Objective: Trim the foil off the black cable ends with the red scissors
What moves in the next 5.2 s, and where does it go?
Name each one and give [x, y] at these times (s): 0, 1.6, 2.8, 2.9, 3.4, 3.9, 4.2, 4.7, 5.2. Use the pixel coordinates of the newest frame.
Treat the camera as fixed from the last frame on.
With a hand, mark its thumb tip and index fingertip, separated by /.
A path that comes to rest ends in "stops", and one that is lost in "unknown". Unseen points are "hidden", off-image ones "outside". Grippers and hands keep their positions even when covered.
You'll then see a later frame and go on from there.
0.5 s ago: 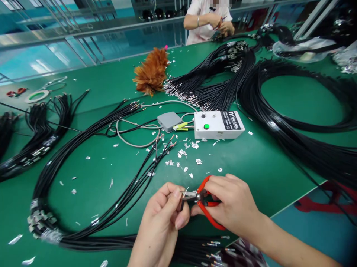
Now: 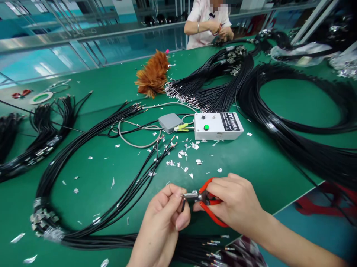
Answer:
red-handled scissors: [205, 198] [237, 169] [216, 189] [217, 190] [223, 193] [208, 201] [200, 206] [204, 210] [203, 204]
black cable with foil end: hidden hidden [187, 202] [187, 201] [188, 199] [175, 195] [178, 199] [182, 200] [172, 198]
right hand: [199, 197]/[214, 201] [230, 164]/[222, 176] [198, 197]/[198, 191] [197, 196]/[197, 191] [193, 198]/[206, 196] [192, 211]/[212, 205] [185, 222]/[208, 212] [190, 228]/[216, 218] [190, 216]/[218, 213]

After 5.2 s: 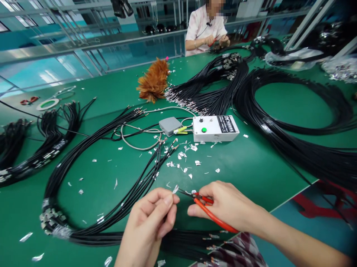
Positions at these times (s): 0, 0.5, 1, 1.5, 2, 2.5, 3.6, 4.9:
red-handled scissors: [201, 202] [212, 187] [206, 189] [210, 187] [213, 189] [211, 188] [201, 192] [203, 194]
black cable with foil end: [172, 194] [183, 196] [183, 203] [183, 195] [186, 195] [185, 194] [172, 192] [176, 192]
left hand: [177, 195]/[178, 204] [187, 197]/[185, 206] [184, 203]/[185, 220] [186, 194]/[187, 203] [189, 196]/[183, 204] [186, 193]/[183, 205] [176, 190]/[177, 181] [179, 191]/[178, 180]
right hand: [190, 212]/[216, 210] [185, 197]/[196, 195] [185, 197]/[195, 193] [192, 188]/[198, 187] [189, 192]/[198, 192] [188, 190]/[196, 189] [187, 195]/[195, 191] [187, 203]/[202, 210]

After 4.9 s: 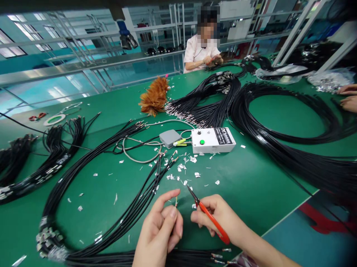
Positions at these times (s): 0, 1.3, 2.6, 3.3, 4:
red-handled scissors: [203, 208] [214, 195] [196, 206] [210, 201] [204, 204]
black cable with foil end: [175, 207] [183, 209] [176, 211] [175, 222] [180, 214]
left hand: [178, 205]/[177, 194] [186, 208]/[185, 217] [180, 210]/[179, 222] [183, 213]/[183, 218] [186, 211]/[186, 212]
right hand: [187, 218]/[203, 226] [197, 197]/[204, 202] [191, 205]/[201, 206] [199, 205]/[210, 205] [201, 203]/[212, 209]

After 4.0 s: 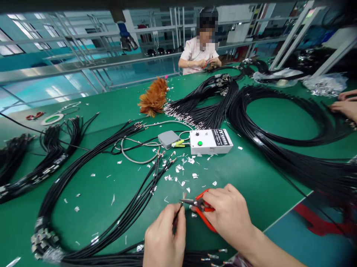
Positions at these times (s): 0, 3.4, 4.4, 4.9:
red-handled scissors: [201, 205] [199, 217] [196, 219] [208, 203]
left hand: [183, 212]/[183, 213] [184, 214]/[184, 214] [183, 211]/[182, 222] [184, 211]/[180, 222]
right hand: [198, 204]/[209, 210] [182, 236]/[204, 226] [183, 234]/[203, 228] [185, 217]/[194, 210]

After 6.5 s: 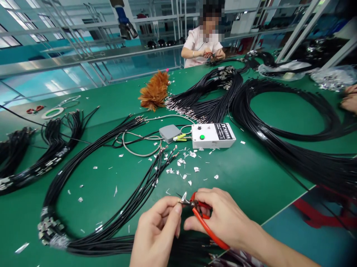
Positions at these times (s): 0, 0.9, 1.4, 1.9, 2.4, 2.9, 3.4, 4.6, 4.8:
red-handled scissors: [197, 209] [207, 197] [213, 197] [206, 186] [212, 194] [209, 194] [204, 208] [194, 205] [194, 206]
black cable with foil end: [181, 203] [179, 203] [184, 204] [196, 219] [188, 203] [183, 201] [181, 202] [176, 204] [176, 204]
left hand: [184, 204]/[182, 208] [180, 204]/[180, 212] [186, 205]/[186, 216] [198, 216]/[196, 230] [189, 202]/[187, 216] [185, 200]/[185, 206] [183, 201]/[183, 192] [179, 201]/[181, 192] [179, 202]/[181, 191]
right hand: [183, 225]/[203, 216] [187, 215]/[199, 209] [188, 204]/[200, 201] [190, 199]/[197, 192] [191, 204]/[200, 199] [187, 199]/[197, 198] [188, 203]/[194, 204] [186, 206]/[202, 209] [185, 210]/[201, 209]

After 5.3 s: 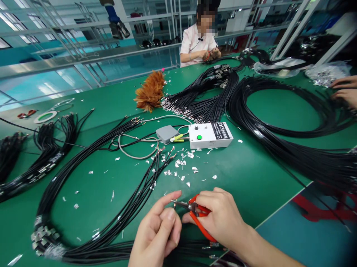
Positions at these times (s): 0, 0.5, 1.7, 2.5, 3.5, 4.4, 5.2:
red-handled scissors: [194, 208] [195, 210] [201, 207] [201, 208] [226, 177] [224, 189] [223, 193]
black cable with foil end: [173, 208] [176, 210] [181, 210] [181, 211] hidden hidden hidden
black cable with foil end: hidden hidden hidden hidden [168, 197] [188, 203] [187, 206]
left hand: [177, 205]/[179, 193] [181, 206]/[179, 193] [183, 211]/[179, 194] [184, 209]/[179, 194] [144, 160]/[133, 152] [183, 212]/[187, 201] [183, 213]/[187, 201]
right hand: [184, 216]/[200, 215] [184, 216]/[201, 214] [196, 208]/[211, 210] [194, 209]/[209, 207] [213, 175]/[218, 182] [203, 195]/[207, 194] [202, 200]/[207, 198]

